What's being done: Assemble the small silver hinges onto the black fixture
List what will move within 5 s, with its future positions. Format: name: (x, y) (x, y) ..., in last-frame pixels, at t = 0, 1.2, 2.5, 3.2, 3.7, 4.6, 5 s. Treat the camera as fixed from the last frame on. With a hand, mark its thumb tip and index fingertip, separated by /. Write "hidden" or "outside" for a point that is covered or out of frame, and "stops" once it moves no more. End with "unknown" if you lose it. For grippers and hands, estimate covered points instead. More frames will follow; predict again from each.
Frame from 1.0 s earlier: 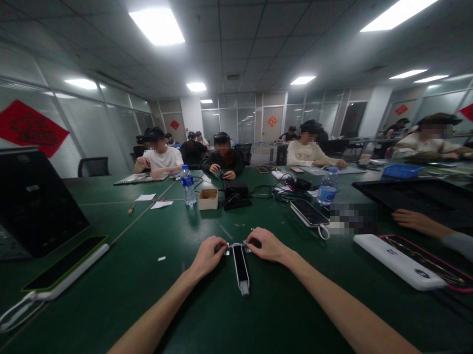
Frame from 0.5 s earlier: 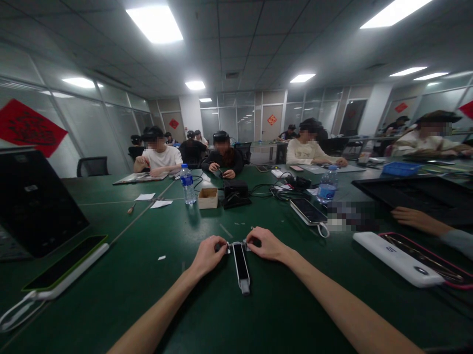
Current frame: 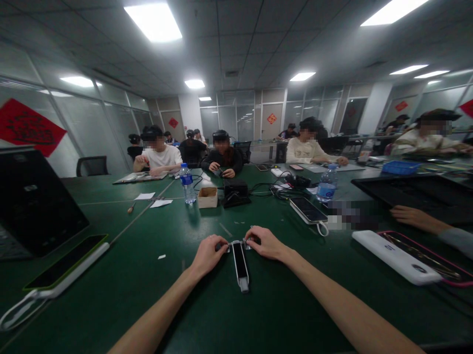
right hand: (248, 242)/(246, 241) (254, 231)/(250, 226) (233, 247)/(236, 250) (248, 231)/(247, 213) (247, 244)/(245, 242) stops

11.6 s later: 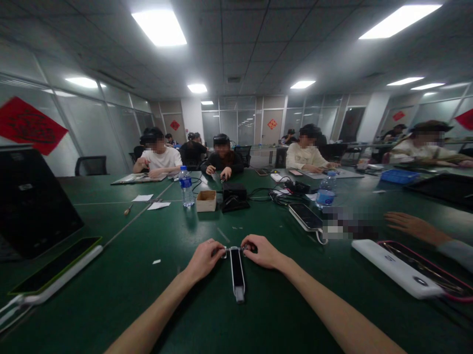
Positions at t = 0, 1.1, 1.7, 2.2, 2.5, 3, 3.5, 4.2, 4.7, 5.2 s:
black fixture with white frame: (236, 272) (236, 272) (236, 272) (236, 272) (236, 272) (236, 272) (236, 271) (264, 225) hidden hidden
small silver hinge: (245, 251) (244, 250) (246, 249) (246, 250) (246, 250) hidden hidden (252, 220) (259, 212) (263, 209)
right hand: (245, 252)/(242, 249) (245, 252)/(242, 250) (245, 252)/(242, 249) (245, 252)/(242, 249) (245, 252)/(242, 249) (240, 247)/(238, 244) (234, 252)/(238, 254) (261, 227)/(266, 221) (266, 213)/(261, 209) (270, 213)/(264, 207)

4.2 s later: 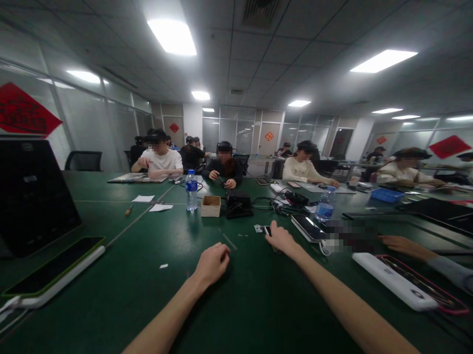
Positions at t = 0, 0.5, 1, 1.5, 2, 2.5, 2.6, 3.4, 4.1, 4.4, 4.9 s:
small silver hinge: (259, 228) (264, 221) (267, 219) stops
right hand: (268, 236)/(272, 230) (271, 222)/(266, 219) (273, 222)/(268, 216) (274, 224)/(268, 214) (274, 223)/(268, 216) (274, 222)/(267, 214) (274, 222)/(268, 216) (271, 218)/(279, 214) (272, 220)/(277, 215) (272, 219)/(281, 217) (272, 218)/(283, 216)

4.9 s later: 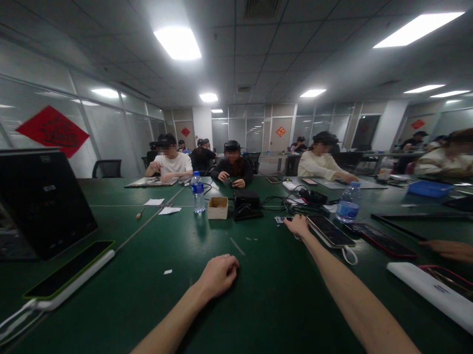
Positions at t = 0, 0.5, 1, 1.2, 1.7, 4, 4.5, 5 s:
black fixture with white frame: hidden hidden (288, 222) (290, 224) (290, 225) (294, 230) (249, 289) (245, 296)
right hand: (284, 219)/(297, 216) (284, 218)/(300, 215) (284, 219)/(298, 218) (287, 226)/(296, 221) (288, 226)/(293, 226) (290, 224)/(290, 229) (242, 281)/(251, 280) (252, 270)/(250, 274)

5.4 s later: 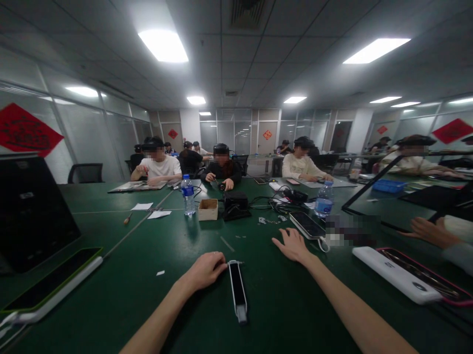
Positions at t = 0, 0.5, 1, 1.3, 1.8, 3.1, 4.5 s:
small silver hinge: (262, 220) (262, 220) (262, 220) (262, 220) (261, 220) (261, 245) (278, 241)
right hand: (274, 238)/(279, 230) (272, 231)/(272, 224) (273, 220)/(280, 213) (271, 217)/(280, 212) (258, 222)/(260, 215) (267, 242)/(261, 237) (281, 241)/(277, 242)

